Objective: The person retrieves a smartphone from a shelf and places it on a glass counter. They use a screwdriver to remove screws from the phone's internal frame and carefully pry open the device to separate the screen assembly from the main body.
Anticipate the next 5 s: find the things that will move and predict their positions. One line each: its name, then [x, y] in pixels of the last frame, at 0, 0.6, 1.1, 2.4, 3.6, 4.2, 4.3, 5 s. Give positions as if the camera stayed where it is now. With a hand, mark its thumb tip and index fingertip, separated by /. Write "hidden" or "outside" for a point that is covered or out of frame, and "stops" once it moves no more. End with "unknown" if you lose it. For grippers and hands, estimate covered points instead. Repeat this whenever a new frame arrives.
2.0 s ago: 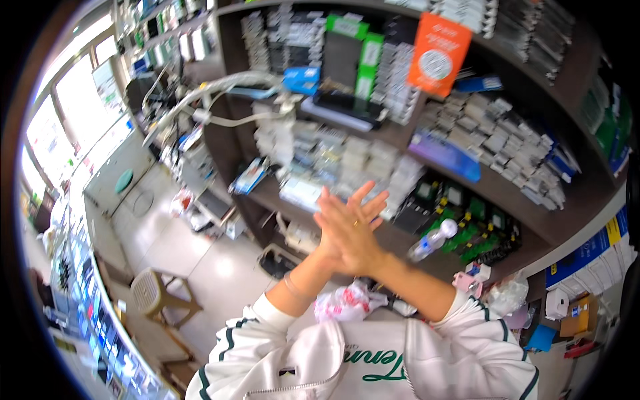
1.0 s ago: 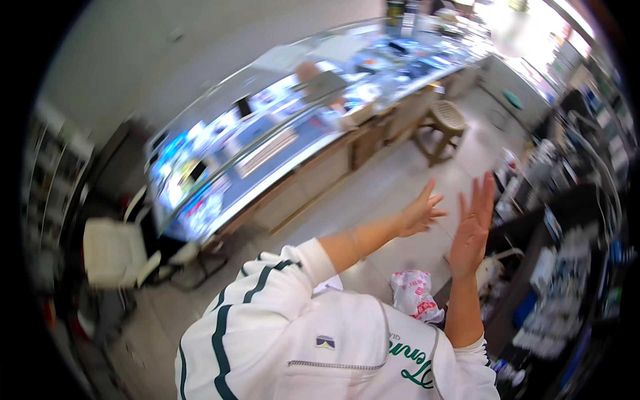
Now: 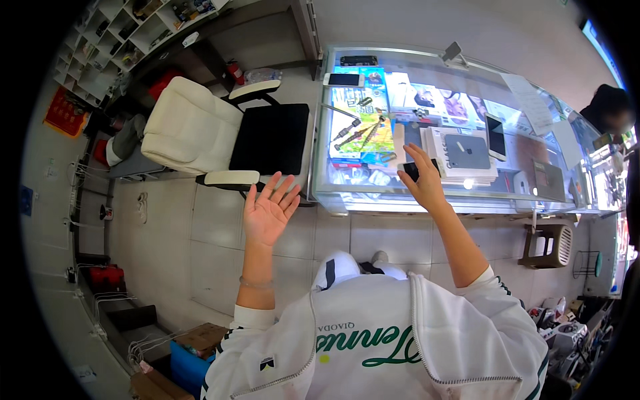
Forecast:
white smartphone: [344, 79] [344, 79] [353, 82] [351, 86] [353, 87] [358, 88] [358, 89] [360, 76]
screenless phone body with exposed battery: [358, 60] [358, 60] [358, 60] [369, 56] [364, 45] stops
left hand: [252, 184]/[279, 173] [292, 96]/[302, 97] [346, 99]/[349, 81] [363, 74]/[379, 58] [334, 84]/[379, 81] [337, 92]/[369, 83] [336, 93]/[368, 84] [337, 84]/[370, 71]
right hand: [401, 173]/[406, 148] [365, 145]/[387, 125] [345, 175]/[374, 157] [347, 119]/[377, 107] [328, 102]/[364, 92] [334, 99]/[365, 89] [334, 98]/[365, 89] [336, 86]/[362, 76]

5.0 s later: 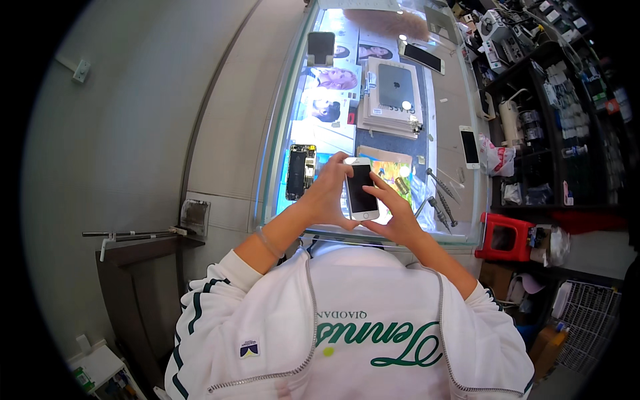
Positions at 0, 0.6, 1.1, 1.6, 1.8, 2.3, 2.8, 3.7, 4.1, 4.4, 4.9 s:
white smartphone: [361, 189] [361, 153] [356, 157] [360, 153] [364, 152] [380, 137] [386, 140] [369, 195] [370, 202] stops
left hand: [355, 223]/[352, 174] [293, 96]/[366, 82] [274, 93]/[369, 92] [310, 79]/[377, 76] [316, 77]/[383, 75] [340, 67]/[380, 64] [365, 102]/[377, 91] [359, 170]/[355, 157] [357, 231]/[374, 166] [358, 235]/[374, 173] [348, 210]/[370, 176]
right hand: [364, 224]/[364, 186] [356, 210]/[370, 167] [350, 218]/[368, 170] [352, 218]/[376, 171] [353, 217]/[378, 170] [370, 199]/[394, 153] [382, 190]/[396, 151] [373, 221]/[372, 197] [382, 222]/[378, 201] [382, 227]/[378, 208] [387, 223]/[381, 205]

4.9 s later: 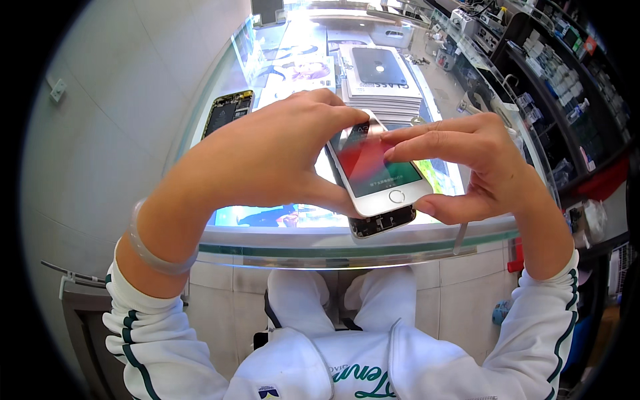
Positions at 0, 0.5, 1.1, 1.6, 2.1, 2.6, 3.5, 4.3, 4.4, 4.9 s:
white smartphone: [377, 168] [372, 178] [370, 168] [369, 168] [369, 187] [374, 182] [365, 169] [368, 163] [370, 161] [376, 153]
gray precision screwdriver: [508, 167] [508, 167] [508, 167] [508, 167] [508, 167] [508, 167] [493, 43] [456, 110] [453, 108] [450, 99]
left hand: [330, 201]/[361, 121] [339, 165]/[355, 115] [358, 126]/[351, 114] [355, 118]/[339, 126] [348, 142]/[354, 131] [352, 135]/[354, 131] [333, 130]/[327, 137] [333, 131]/[335, 111] [338, 127]/[341, 86] [341, 99]/[345, 3]
right hand: [422, 204]/[399, 160] [410, 178]/[401, 135] [428, 127]/[425, 114] [447, 95]/[447, 86] unknown

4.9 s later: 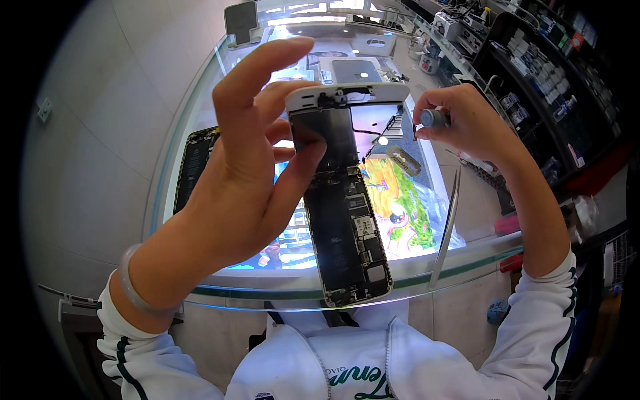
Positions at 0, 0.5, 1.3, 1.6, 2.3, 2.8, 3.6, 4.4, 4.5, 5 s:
gray precision screwdriver: [430, 119] [427, 116] [434, 134] [442, 126] [439, 137] [444, 158] [439, 155] [439, 160] [439, 159] [443, 155]
left hand: [308, 144]/[300, 44] [312, 164]/[346, 146] [326, 236]/[335, 155] [327, 238]/[331, 155] [330, 246]/[323, 145] [331, 245]/[324, 147] [333, 245]/[328, 148] [335, 241]/[331, 145] stops
right hand: [422, 132]/[422, 117] [421, 136]/[421, 121] [427, 143]/[422, 137] [432, 145]/[434, 137] [443, 149]/[429, 140] [450, 162]/[429, 151] [440, 158]/[434, 149] [455, 161]/[438, 150] stops

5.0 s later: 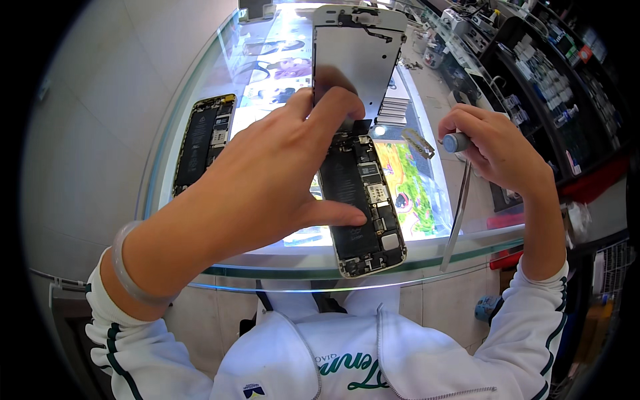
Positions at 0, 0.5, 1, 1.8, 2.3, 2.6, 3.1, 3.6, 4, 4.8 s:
white smartphone: [357, 178] [359, 182] [360, 184] [359, 186] [359, 185] [361, 189] [373, 202] [374, 204] [372, 202] [378, 209]
gray precision screwdriver: [455, 142] [412, 260] [431, 262] [434, 277] [434, 277] [433, 277] [432, 275] [434, 272] [434, 268] [440, 263]
small metal connector bracket: hidden hidden [379, 222] [379, 220] [379, 217] hidden hidden hidden hidden [387, 234]
left hand: [350, 219]/[350, 120] [349, 214]/[357, 122] [346, 220]/[358, 128] [348, 224]/[358, 125] [347, 191]/[381, 128] [333, 220]/[372, 148] [346, 251]/[399, 153] [342, 251]/[390, 157] [342, 251]/[391, 146] [344, 252]/[401, 143]
right hand: [462, 147]/[448, 133] [402, 235]/[392, 225] [409, 240]/[394, 222] [415, 250]/[396, 234] [410, 255]/[402, 234] [409, 254]/[404, 233] [408, 251]/[406, 236] stops

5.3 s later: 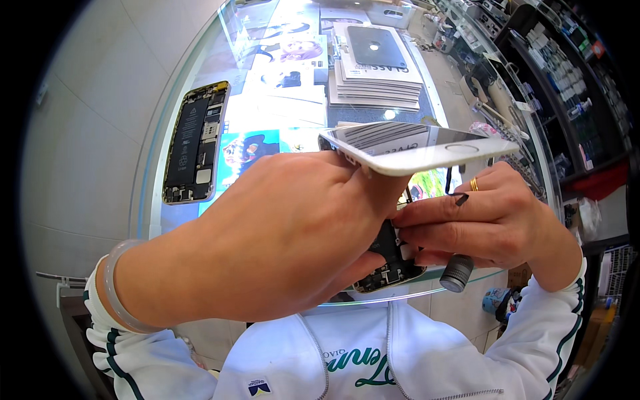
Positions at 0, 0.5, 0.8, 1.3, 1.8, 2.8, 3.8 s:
gray precision screwdriver: [457, 272] [454, 273] [450, 274] [559, 94] [503, 102] [536, 208] [487, 226]
left hand: [354, 262]/[416, 142] [348, 263]/[406, 151] [346, 264]/[400, 151] [344, 264]/[394, 156] [346, 264]/[412, 142] [359, 261]/[424, 132] [339, 266]/[373, 217]
right hand: [426, 254]/[420, 232] [425, 253]/[417, 236] [423, 254]/[415, 235] [574, 63]/[524, 65] [472, 87]/[469, 90] [487, 217]/[503, 199] [443, 239]/[460, 224]

